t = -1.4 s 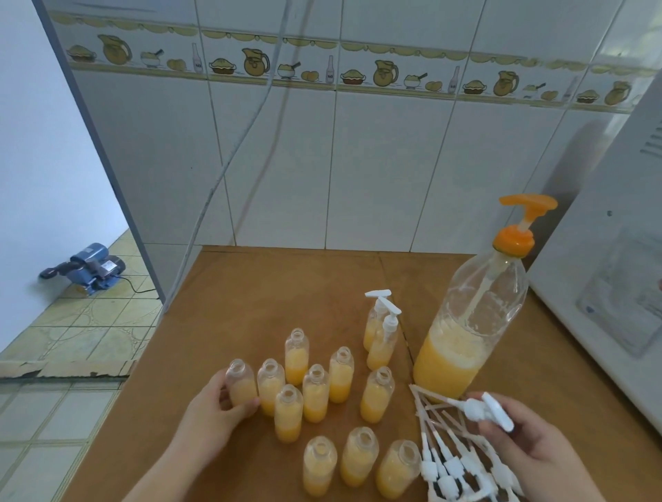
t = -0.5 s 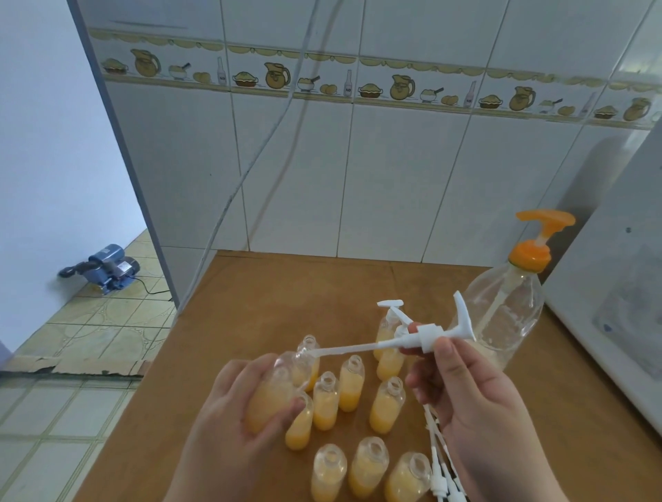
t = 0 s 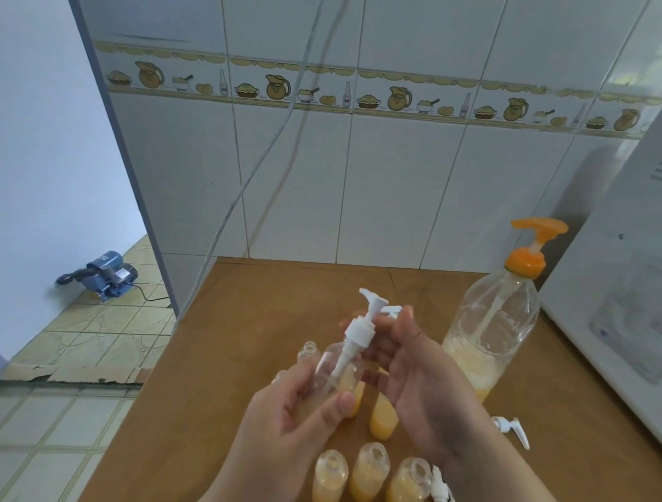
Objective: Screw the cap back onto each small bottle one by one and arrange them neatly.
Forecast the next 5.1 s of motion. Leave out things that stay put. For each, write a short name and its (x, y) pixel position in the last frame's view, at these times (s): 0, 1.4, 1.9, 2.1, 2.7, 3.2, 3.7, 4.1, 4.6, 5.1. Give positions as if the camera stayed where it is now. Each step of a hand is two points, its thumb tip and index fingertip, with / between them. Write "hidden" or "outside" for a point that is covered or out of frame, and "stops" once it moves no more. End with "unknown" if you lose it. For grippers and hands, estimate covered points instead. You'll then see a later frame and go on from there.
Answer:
small clear bottle of orange liquid: (324, 386) (343, 395) (344, 405) (356, 378) (391, 302) (349, 352) stops
small clear bottle of orange liquid: (280, 378) (280, 378) (280, 378) (280, 378) (280, 378) (280, 378) (293, 393) (293, 394) (294, 393) (325, 378)
white pump cap with tube: (360, 332) (381, 347) (380, 357) (379, 372) (426, 281) (359, 325) (347, 330) stops
white pump cap with tube: hidden hidden hidden hidden hidden hidden (442, 487) (442, 489) (440, 485) (479, 416)
left hand: (357, 409)/(356, 368) (377, 425)/(374, 380) (379, 436)/(372, 386) unknown
right hand: (395, 305)/(352, 324) (372, 361)/(370, 344) (388, 393)/(361, 351) (379, 415)/(359, 371) (404, 288)/(410, 273) (356, 321)/(352, 312) (413, 309)/(410, 295) (439, 478)/(449, 480) (422, 467)/(438, 472) (449, 445)/(451, 403)

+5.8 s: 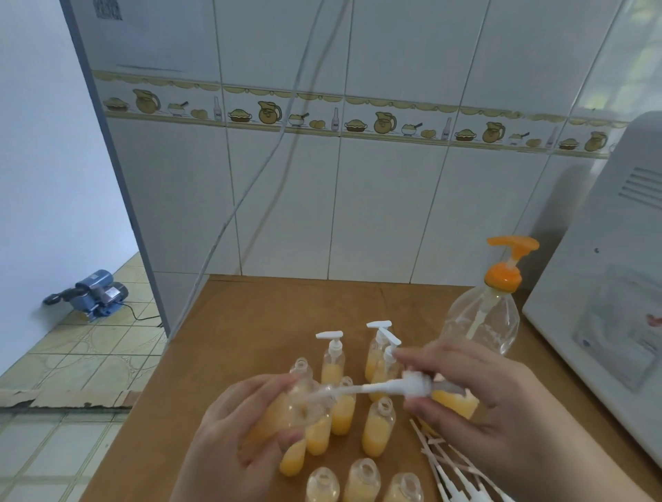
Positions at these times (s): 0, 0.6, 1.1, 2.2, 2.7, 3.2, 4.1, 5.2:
small clear bottle of orange liquid: (284, 415) (303, 429) (316, 428) (338, 429) (330, 394) hidden (354, 384) (357, 374)
small clear bottle of orange liquid: (293, 455) (293, 455) (293, 455) (293, 455) (293, 455) (293, 455) (293, 455) (287, 440)
white pump cap with tube: (416, 385) (337, 372) (347, 373) (369, 390) (366, 364) (359, 300) (358, 361) (363, 351)
left hand: (307, 431)/(303, 366) (346, 462)/(339, 405) (363, 480)/(342, 406) (381, 484)/(366, 415) unknown
right hand: (405, 401)/(381, 349) (345, 372)/(352, 319) (352, 379)/(348, 333) (363, 445)/(359, 403) unknown

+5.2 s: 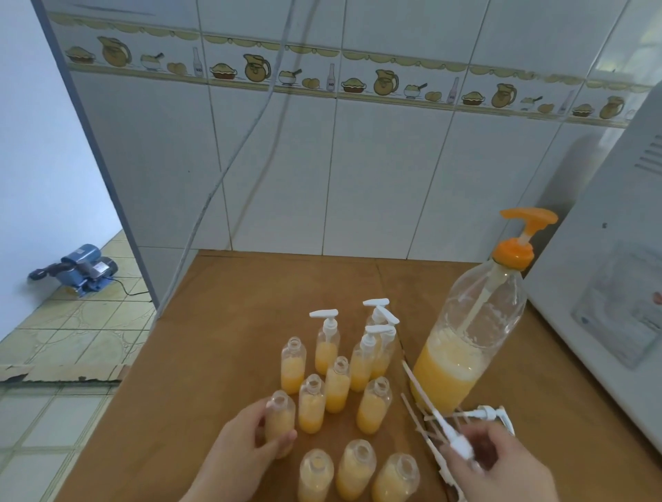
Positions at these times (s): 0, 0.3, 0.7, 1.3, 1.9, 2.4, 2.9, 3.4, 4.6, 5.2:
small clear bottle of orange liquid: (279, 422) (254, 408) (264, 418) (274, 426) (283, 418) (291, 424) (303, 435) (335, 411) (399, 381) (399, 381)
white pump cap with tube: (460, 446) (418, 416) (406, 402) (306, 361) (314, 363) (325, 370) (333, 391) (387, 372) (414, 362) (414, 362)
left hand: (302, 431)/(289, 398) (280, 422)/(272, 377) (290, 426)/(285, 381) (314, 460)/(297, 378) (328, 431)/(308, 366) (326, 446)/(322, 376) (338, 471)/(331, 394) (327, 456)/(309, 403) (242, 470)/(234, 439) (323, 422)/(311, 382)
right hand: (438, 439)/(444, 429) (402, 422)/(399, 393) (399, 411)/(379, 388) (300, 358)/(303, 349) (303, 384)/(320, 365) (329, 392)/(335, 355) (324, 426)/(308, 377) (352, 393)/(366, 361) (448, 404)/(445, 386) (452, 454)/(449, 445)

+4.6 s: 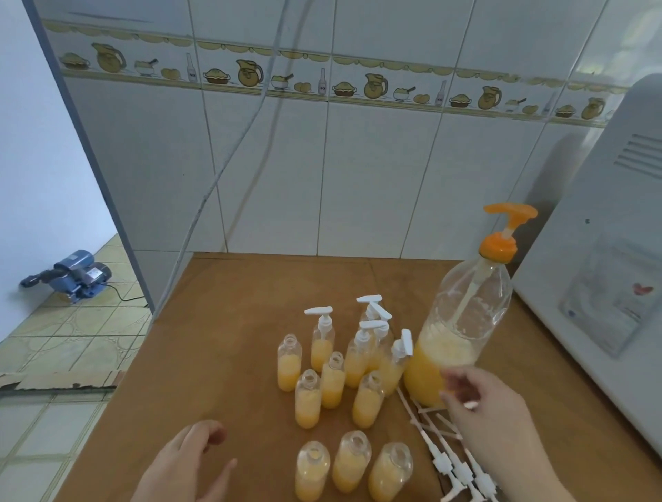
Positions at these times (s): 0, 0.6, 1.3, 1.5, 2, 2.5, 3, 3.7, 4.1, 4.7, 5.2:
small clear bottle of orange liquid: (307, 398) (310, 399) (297, 394) (292, 397) (315, 424) (301, 408) (305, 409) (317, 415) (321, 423) (328, 429) (454, 350)
white pump cap with tube: (442, 463) (453, 458) (446, 407) (448, 404) (369, 371) (345, 351) (357, 350) (364, 358) (365, 370) (376, 381) (511, 329)
left hand: (240, 464)/(232, 433) (319, 417)/(307, 378) (326, 405)/(319, 369) (318, 410)/(316, 366) (357, 437)/(342, 360) (342, 449)/(322, 348) (351, 453)/(329, 350) (359, 444)/(334, 347) (370, 461)/(354, 375) (353, 470)/(335, 387) (316, 439)/(299, 363)
right hand: (439, 394)/(436, 377) (444, 443)/(441, 436) (420, 437)/(428, 394) (425, 431)/(428, 389) (340, 394)/(366, 374) (364, 377)/(350, 347) (364, 376)/(348, 332) (367, 397)/(354, 329) (367, 428)/(355, 364) (371, 425)/(356, 365) (492, 340)/(502, 300)

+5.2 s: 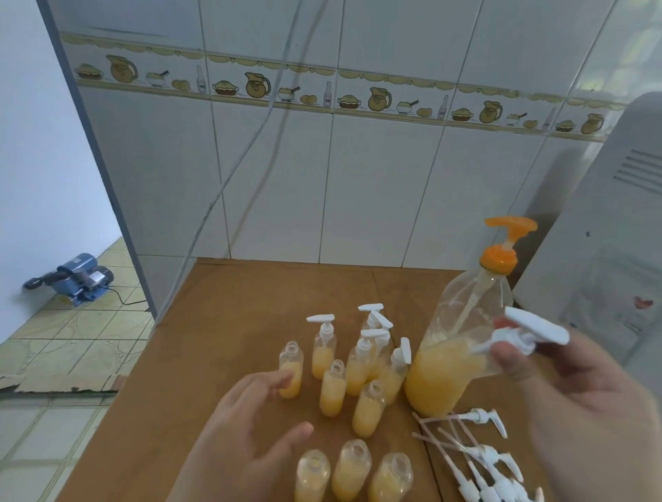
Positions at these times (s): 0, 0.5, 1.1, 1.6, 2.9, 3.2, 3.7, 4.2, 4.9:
small clear bottle of orange liquid: (455, 360) (409, 416) stops
small clear bottle of orange liquid: (291, 370) (291, 370) (291, 370) (294, 367) (327, 427) (338, 446) (354, 447) (356, 436) (365, 435)
white pump cap with tube: (512, 341) (421, 390) (415, 386) stops
white pump cap with tube: (469, 491) (469, 491) (469, 491) (472, 490) (416, 389) (376, 392) (391, 403) (388, 395) (393, 391)
left hand: (317, 447)/(301, 370) (252, 454)/(251, 402) (248, 434)/(251, 412) (306, 384)/(290, 349) (346, 436)/(346, 376) (367, 467)/(357, 395) (373, 461)/(363, 396) (386, 455)/(368, 391) (396, 477)/(377, 387)
right hand: (493, 351)/(503, 312) (409, 396)/(410, 382) (478, 437)/(478, 427) (450, 451)/(443, 441) (391, 415)/(405, 354) (360, 394)/(370, 352) (380, 418)/(372, 394) (395, 417)/(406, 391) (396, 423)/(369, 374)

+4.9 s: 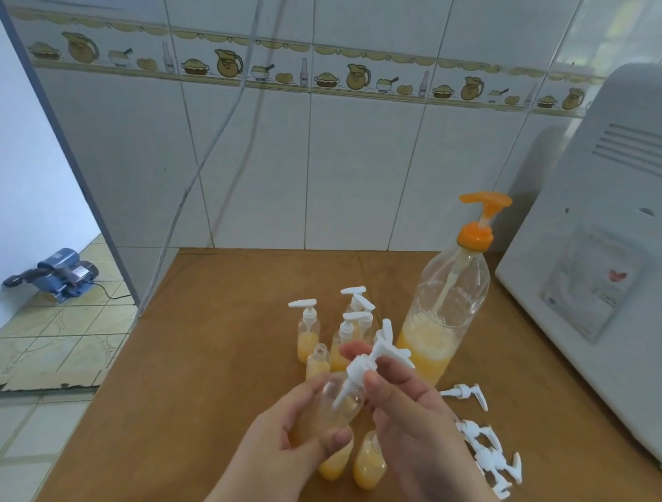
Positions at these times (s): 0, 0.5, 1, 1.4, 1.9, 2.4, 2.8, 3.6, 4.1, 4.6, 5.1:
small clear bottle of orange liquid: (327, 413) (281, 369) (273, 364) stops
small clear bottle of orange liquid: (318, 362) (318, 362) (318, 362) (318, 362) (318, 362) (316, 378) (297, 375) (333, 397) hidden hidden (309, 381)
white pump cap with tube: (361, 370) (300, 335) (266, 337) stops
white pump cap with tube: hidden hidden (475, 471) (473, 466) (521, 428) (414, 395) (421, 382) (369, 340) (371, 340) (374, 345) (328, 344)
left hand: (368, 453)/(352, 367) (303, 390)/(298, 349) (278, 361)/(268, 337) (262, 382)/(254, 353) (301, 403)/(301, 368) (324, 385)/(321, 357) (318, 382)/(317, 352) (355, 402)/(351, 352) (360, 403)/(356, 354) (362, 408)/(360, 365) (321, 386)/(310, 351)
right hand: (364, 400)/(344, 355) (383, 374)/(392, 328) (478, 429)/(477, 421) (455, 455)/(456, 434) (518, 459)/(505, 434) (404, 408)/(404, 389) (419, 396)/(411, 374) (372, 345)/(362, 319) (381, 337)/(366, 324) (379, 346)/(372, 319) (396, 343)/(402, 326)

